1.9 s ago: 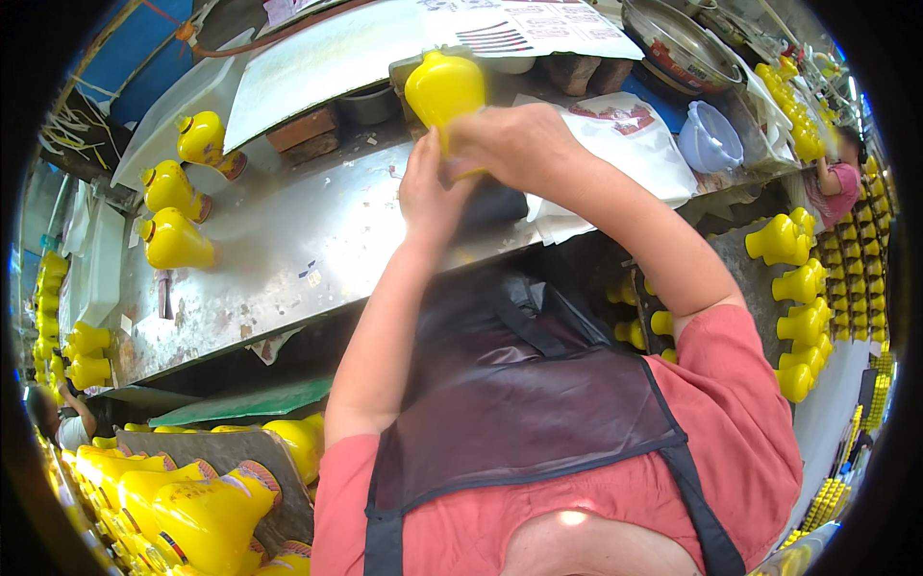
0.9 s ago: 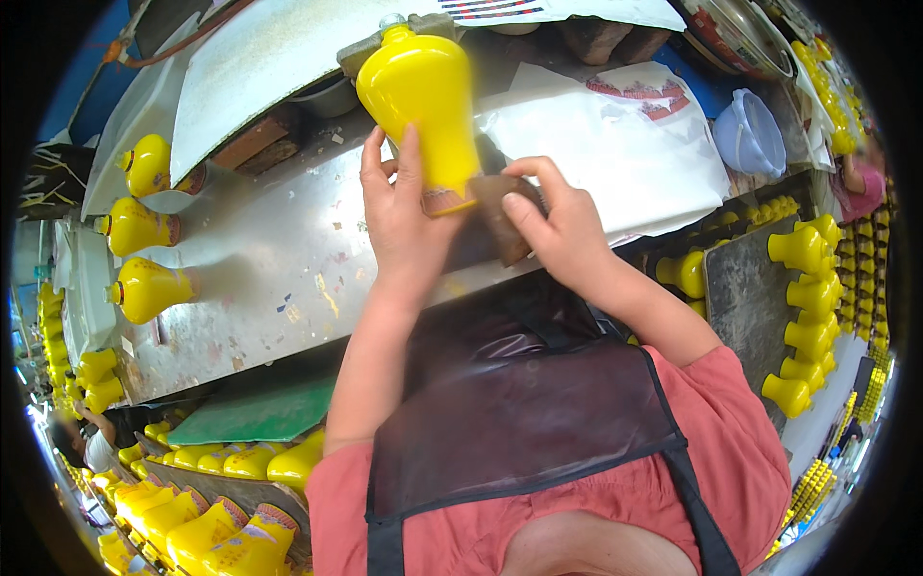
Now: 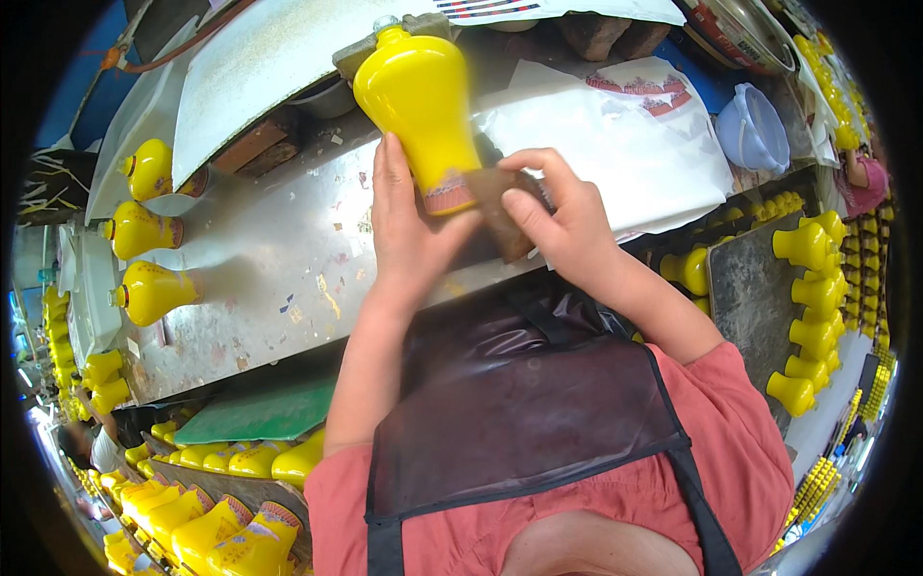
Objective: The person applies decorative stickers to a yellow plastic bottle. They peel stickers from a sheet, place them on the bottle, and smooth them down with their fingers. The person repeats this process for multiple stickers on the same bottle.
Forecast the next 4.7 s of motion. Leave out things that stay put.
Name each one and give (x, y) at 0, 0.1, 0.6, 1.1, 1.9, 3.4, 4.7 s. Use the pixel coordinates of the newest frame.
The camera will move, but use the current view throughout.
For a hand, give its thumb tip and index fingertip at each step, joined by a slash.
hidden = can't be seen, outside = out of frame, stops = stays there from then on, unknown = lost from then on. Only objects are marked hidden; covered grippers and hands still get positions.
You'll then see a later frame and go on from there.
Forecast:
yellow vase-shaped bottle: (421, 115) (420, 115) (421, 115) (420, 111) (422, 115) (383, 114) (417, 116)
brown flat scraper: (502, 209) (497, 211) (514, 160) (496, 158) (461, 155) (409, 180) (489, 161)
left hand: (459, 201)/(390, 129) (465, 207)/(388, 136) (470, 191)/(387, 137) (479, 190)/(387, 128) (477, 195)/(390, 129) (359, 197)/(375, 147) (446, 208)/(381, 150)
right hand: (511, 193)/(506, 162) (503, 200)/(491, 172) (516, 159)/(501, 131) (457, 166)/(439, 147) (483, 151)/(466, 133) (435, 206)/(436, 188) (499, 186)/(501, 164)

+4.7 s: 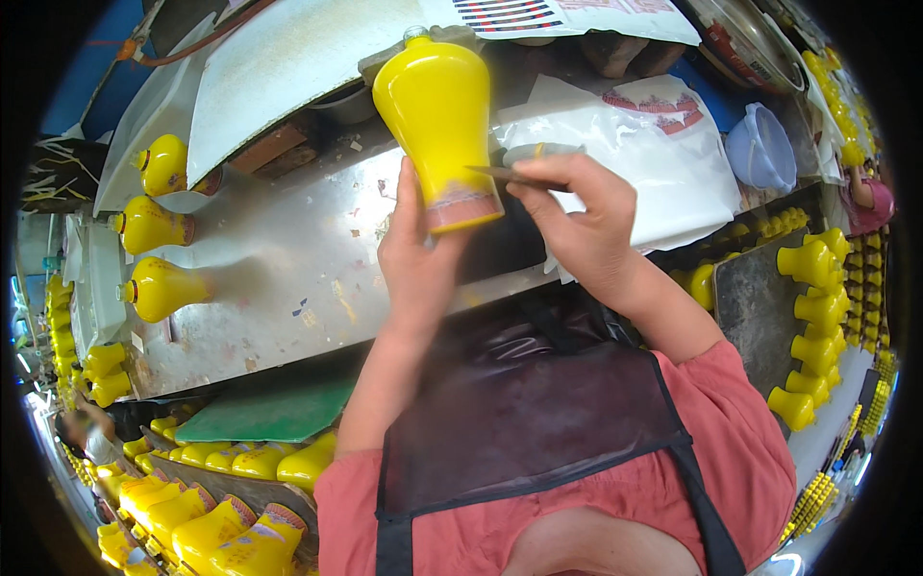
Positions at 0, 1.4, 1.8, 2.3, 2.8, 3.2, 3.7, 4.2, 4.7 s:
brown flat scraper: (512, 176) (480, 196) (498, 145) (635, 184) (717, 221) (686, 238) (668, 288) (827, 207) (844, 167)
white cover paper sheet: (646, 170) (646, 170) (646, 170) (633, 170) (661, 128) (645, 143) (656, 160) (791, 102) (835, 102)
left hand: (465, 219)/(403, 159) (418, 138)/(376, 108) (434, 147)/(365, 113) (436, 151)/(379, 108) (443, 145)/(387, 104) (438, 145)/(381, 105) (431, 151)/(378, 110) (424, 156)/(363, 117) (426, 166)/(378, 125)
right hand: (520, 201)/(524, 180) (495, 188)/(500, 167) (510, 159)/(512, 128) (557, 278)/(565, 235) (722, 168)/(720, 180) (691, 204)/(693, 203) (652, 241)/(685, 187) (840, 152)/(838, 133) (857, 144)/(852, 140)

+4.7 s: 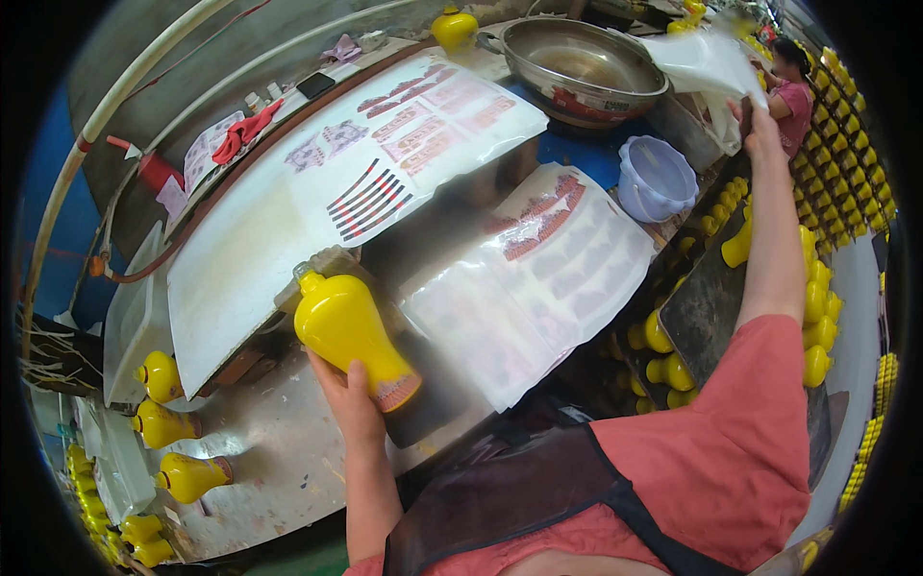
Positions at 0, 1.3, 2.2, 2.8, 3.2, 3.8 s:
brown flat scraper: (744, 121) (543, 187) (518, 192) (521, 196) (514, 215) hidden
white cover paper sheet: (707, 65) (703, 105) stops
pink lettered decal sticker: (424, 154) (424, 154) (431, 157) (430, 167) (405, 204) (317, 338)
left hand: (355, 361)/(312, 333) (347, 351)/(314, 324) (346, 357)/(315, 332) (343, 350)/(303, 333) (353, 338)/(309, 315) (319, 311)/(284, 288)
right hand: (745, 86)/(740, 86) (508, 151)/(495, 137) (493, 149)/(462, 144) (486, 162)/(470, 151) (454, 178)/(457, 177) (380, 369)/(377, 366)

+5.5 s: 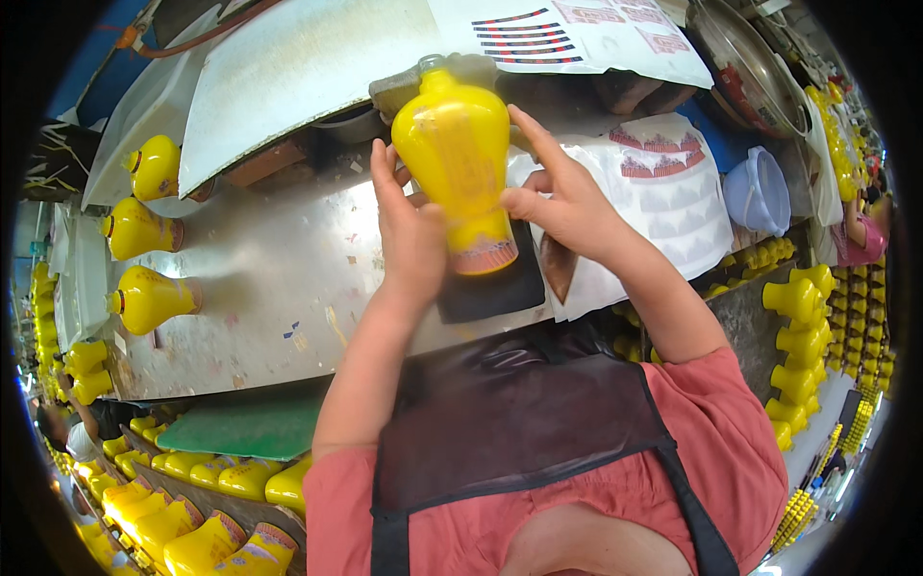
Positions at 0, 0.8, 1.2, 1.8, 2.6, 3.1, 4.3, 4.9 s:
brown flat scraper: (558, 262) (540, 265) (532, 223) (553, 242) (524, 241) (526, 234) (549, 261) (534, 270)
left hand: (441, 196)/(387, 143) (466, 195)/(385, 137) (462, 163)/(427, 95) (435, 194)/(390, 141) (454, 148)/(429, 91) (415, 110)/(417, 95) (439, 201)/(387, 144) (449, 207)/(389, 154)
right hand: (502, 198)/(516, 116) (493, 193)/(514, 113) (477, 153)/(446, 103) (497, 167)/(498, 94) (463, 161)/(480, 80) (465, 146)/(476, 80) (497, 191)/(507, 112) (481, 200)/(503, 119)

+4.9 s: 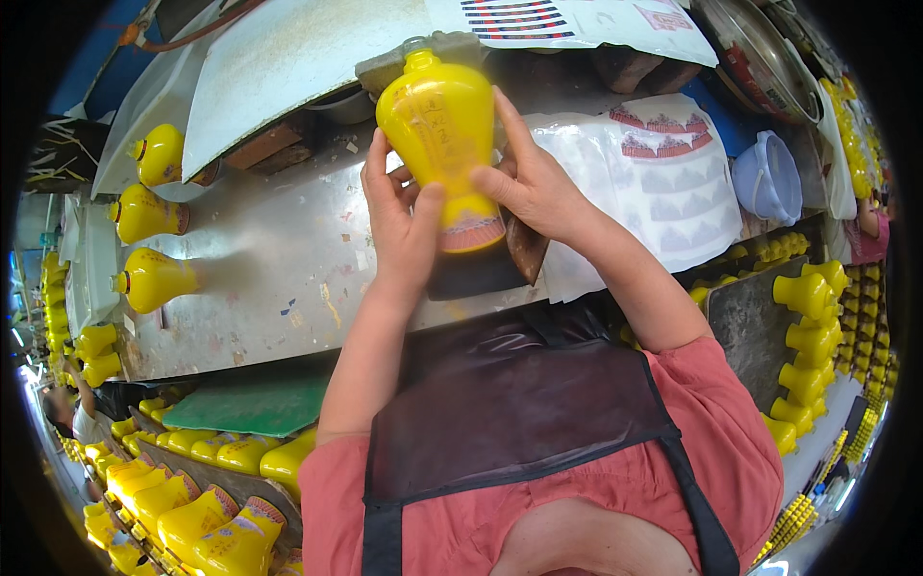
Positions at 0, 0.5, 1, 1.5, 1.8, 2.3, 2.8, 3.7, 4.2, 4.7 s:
brown flat scraper: (526, 248) (539, 230) (531, 196) (513, 188) (510, 195) (519, 191) (532, 222) (532, 223) (545, 198) (536, 111)
left hand: (438, 183)/(380, 133) (427, 178)/(374, 130) (431, 157)/(380, 96) (454, 141)/(419, 78) (445, 138)/(403, 78) (444, 141)/(402, 74) (446, 141)/(394, 82) (454, 140)/(397, 80) (458, 139)/(397, 79) (438, 147)/(383, 90)
right hand: (470, 175)/(496, 96) (480, 156)/(493, 95) (465, 110)/(465, 63) (443, 100)/(454, 71) (454, 126)/(431, 78) (460, 117)/(449, 66) (472, 163)/(486, 76) (475, 165)/(485, 78) (485, 112)/(481, 76) (540, 76)/(516, 63)

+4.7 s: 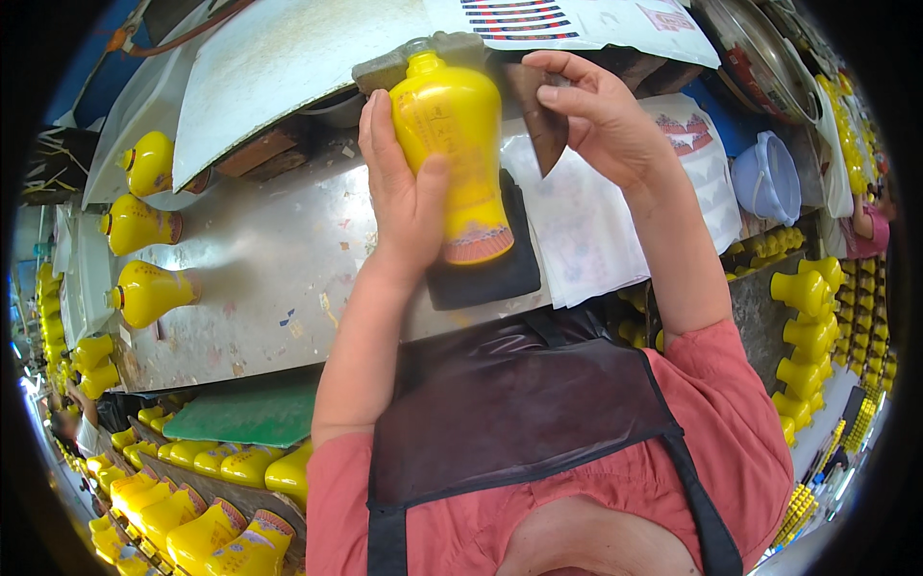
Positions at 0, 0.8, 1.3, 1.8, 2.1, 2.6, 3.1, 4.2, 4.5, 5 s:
brown flat scraper: (541, 115) (533, 195) (527, 241) (518, 236) (531, 222) (507, 206) (511, 203) (511, 83) (443, 35) (494, 39)
pink lettered decal sticker: (447, 138) (448, 140) (448, 142) (449, 142) (452, 141) (453, 149) (453, 145) (466, 149) stops
left hand: (440, 154)/(381, 93) (403, 158)/(381, 92) (431, 190)/(375, 137) (440, 193)/(376, 142) (429, 172)/(373, 121) (406, 97)/(418, 84) (409, 89)/(414, 80) unknown
right hand: (547, 80)/(520, 65) (474, 235)/(451, 238) (489, 171)/(505, 115) (474, 183)/(503, 108) (488, 162)/(499, 85) (458, 139)/(439, 89) (462, 139)/(445, 86) (502, 63)/(476, 41) (439, 51)/(420, 23) (484, 46)/(476, 19)

